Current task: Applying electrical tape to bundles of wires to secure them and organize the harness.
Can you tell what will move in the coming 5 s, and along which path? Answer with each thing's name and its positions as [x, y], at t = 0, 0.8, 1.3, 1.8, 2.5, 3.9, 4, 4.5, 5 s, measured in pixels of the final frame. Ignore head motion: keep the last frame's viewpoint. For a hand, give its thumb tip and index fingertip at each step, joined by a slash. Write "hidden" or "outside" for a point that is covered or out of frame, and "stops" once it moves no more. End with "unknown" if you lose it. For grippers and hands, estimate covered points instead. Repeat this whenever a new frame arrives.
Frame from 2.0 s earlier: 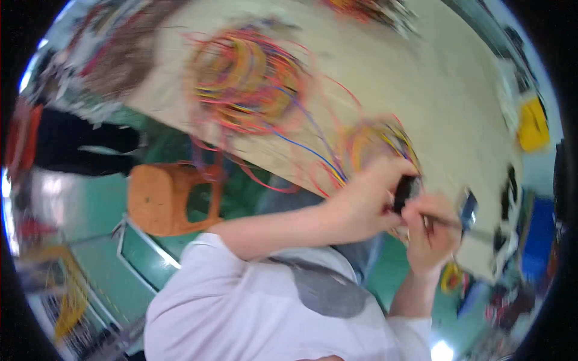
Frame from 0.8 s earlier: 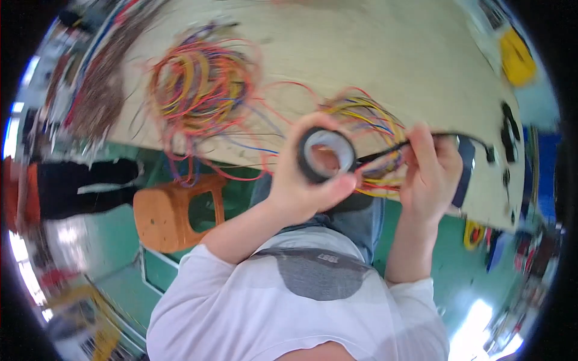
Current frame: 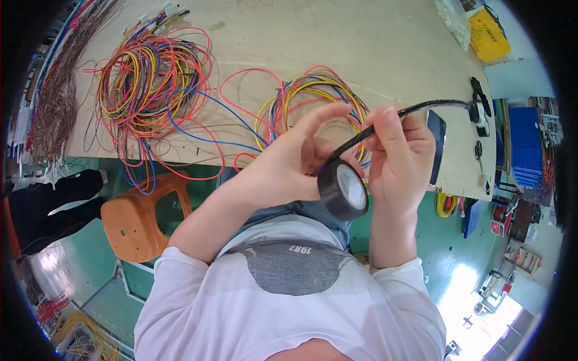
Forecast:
black electrical tape roll: [343, 190] [310, 162] [329, 116] [362, 179] [361, 185] [325, 147] [338, 145] [351, 157] [344, 158]
coiled multicolored wire harness: [312, 122] [319, 120] [313, 107] [326, 111] [321, 114] [317, 104] [316, 105] [315, 109] [318, 111]
left hand: [341, 193]/[349, 111] [346, 198]/[335, 132] [351, 144]/[325, 88] [349, 192]/[345, 148] [343, 181]/[349, 168] [296, 154]/[308, 134] [296, 156]/[307, 132] [284, 137]/[298, 124] [284, 134]/[291, 125]
right hand: [386, 109]/[374, 113] [427, 96]/[410, 103] [403, 119]/[392, 119] [406, 87]/[398, 101] [341, 188]/[346, 181] [325, 164]/[322, 159] [327, 163]/[328, 156] [346, 173]/[345, 165] [351, 175]/[318, 155]

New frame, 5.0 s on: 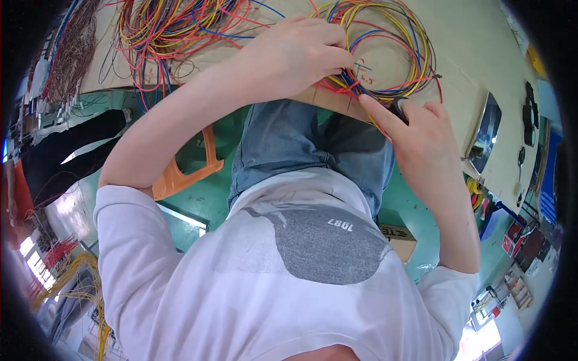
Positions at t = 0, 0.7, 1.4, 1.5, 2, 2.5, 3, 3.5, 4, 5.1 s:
black electrical tape roll: [400, 110] [406, 112] [416, 107] [414, 118] [447, 123] [464, 146] [428, 120] [365, 89] [345, 78] [343, 74]
coiled multicolored wire harness: [377, 51] [384, 48] [375, 43] [379, 47] [378, 46] [387, 54] [366, 44] [375, 56] [370, 42] [370, 46]
left hand: [333, 68]/[343, 60] [348, 80]/[365, 70] [345, 102]/[367, 81] [344, 102]/[367, 81] [375, 112]/[387, 104] [374, 122]/[379, 110] [390, 139]/[389, 122] [331, 91]/[337, 94] [259, 38]/[300, 52] [300, 84]/[305, 67]
right hand: [403, 132]/[371, 98] [408, 135]/[383, 100] [394, 123]/[396, 112] [395, 129]/[398, 118] [435, 124]/[440, 112] [445, 151]/[458, 139] [416, 132]/[424, 132] [358, 105]/[362, 102] [345, 106]/[350, 100] [342, 105]/[348, 98]

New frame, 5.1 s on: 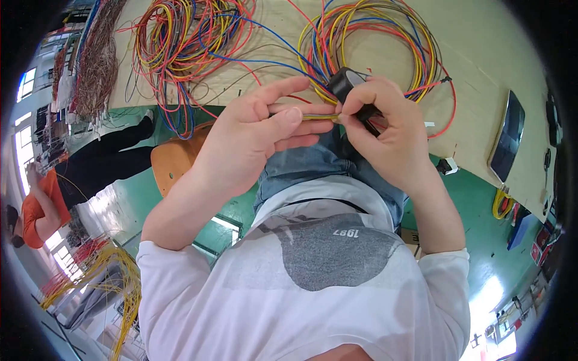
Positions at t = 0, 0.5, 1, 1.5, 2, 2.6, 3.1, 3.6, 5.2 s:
black electrical tape roll: [349, 88] [346, 90] [395, 95] [344, 156] [342, 150] [336, 142] [333, 156] [330, 150] [339, 144]
coiled multicolored wire harness: [372, 56] [370, 58] [368, 59] [370, 68] [367, 69] [368, 72] [364, 65] [362, 62] [359, 59]
left hand: [302, 105]/[312, 83] [309, 120]/[318, 98] [321, 125]/[327, 113] [323, 128]/[323, 124] [325, 132]/[326, 131] [325, 133]/[324, 132] [317, 110]/[329, 113] [318, 97]/[325, 112] [324, 113]/[325, 117]
right hand: [350, 119]/[354, 113] [349, 119]/[354, 110] [396, 131]/[389, 96] [352, 180]/[349, 126] [338, 173]/[350, 112] [331, 166]/[352, 100] [351, 176]/[370, 109] [348, 176]/[367, 106] [363, 130]/[364, 82]

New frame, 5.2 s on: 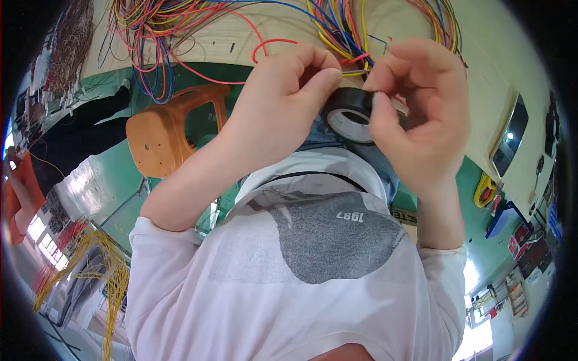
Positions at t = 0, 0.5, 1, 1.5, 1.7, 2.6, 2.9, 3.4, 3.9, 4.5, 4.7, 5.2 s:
black electrical tape roll: [353, 116] [342, 118] [342, 122] [342, 114] [339, 112] [310, 71] [379, 138] [374, 139] [371, 143] [404, 162] [423, 152] [414, 81]
coiled multicolored wire harness: [384, 25] [378, 30] [383, 29] [384, 28] [384, 27] [385, 23] [378, 33] [381, 36] [380, 40] [388, 43] [371, 11] [374, 4]
left hand: [335, 77]/[334, 82] [336, 94]/[335, 86] [341, 100]/[333, 87] [332, 80]/[326, 86] [331, 79]/[326, 83] [322, 122]/[331, 114] [348, 130]/[355, 125] [381, 104]/[380, 117] [364, 125]/[343, 122] [367, 105]/[345, 120] [357, 96]/[334, 114] [272, 73]/[277, 56]
right hand: [385, 103]/[403, 49] [366, 91]/[380, 46] [360, 87]/[370, 50] [357, 88]/[357, 79] [348, 90]/[353, 80] [330, 78]/[321, 46] [410, 122]/[396, 112] [378, 149]/[386, 136] [369, 139]/[360, 144] [402, 164]/[405, 178] [417, 167]/[422, 164] [387, 92]/[407, 73]

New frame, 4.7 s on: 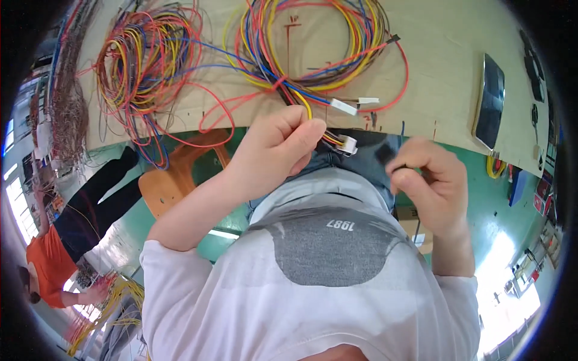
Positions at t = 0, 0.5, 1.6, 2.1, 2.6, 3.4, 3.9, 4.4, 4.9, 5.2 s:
black electrical tape roll: [390, 158] [366, 93] [404, 54] [429, 89] [444, 99] [442, 88] [470, 131] [463, 121] [454, 77] [445, 67]
coiled multicolored wire harness: [312, 38] [310, 31] [323, 47] hidden hidden hidden hidden hidden hidden hidden
coiled multicolored wire harness: hidden hidden [137, 56] [137, 56] [137, 56] [28, 108] [275, 36] [270, 49] stops
left hand: [318, 125]/[302, 147] [245, 122]/[244, 107] [378, 135]/[352, 79] unknown
right hand: [388, 174]/[392, 170] [345, 111]/[355, 89] [385, 118]/[394, 87] [416, 103]/[423, 91] [430, 112]/[434, 98] [435, 100]/[441, 85] [468, 141]/[474, 129] [451, 130]/[464, 117] [433, 85]/[451, 70] [413, 70]/[441, 52]

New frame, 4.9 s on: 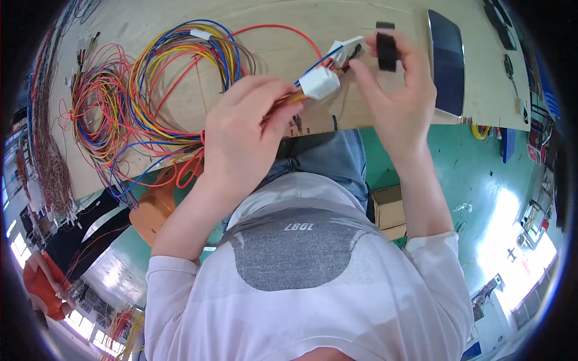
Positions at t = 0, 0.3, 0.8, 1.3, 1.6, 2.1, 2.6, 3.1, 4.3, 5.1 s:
black electrical tape roll: [386, 47] [371, 39] [377, 102] [396, 98] [389, 109] [374, 106] [359, 154] [357, 149] [333, 158] [339, 159]
left hand: [293, 107]/[288, 93] [285, 86]/[278, 77] [287, 87]/[273, 64] [331, 121]/[340, 101] [315, 121]/[325, 102] [330, 120]/[340, 109] [352, 138]/[347, 122] [341, 128]/[336, 124] [345, 114]/[338, 112] [351, 111]/[341, 109]
right hand: [362, 65]/[380, 40] [335, 56]/[362, 25] [360, 113]/[377, 87] [361, 109]/[384, 87] [357, 118]/[378, 94] [358, 124]/[375, 93] [351, 171]/[358, 119] [352, 165]/[370, 108] [341, 137]/[330, 145] [350, 135]/[340, 149]

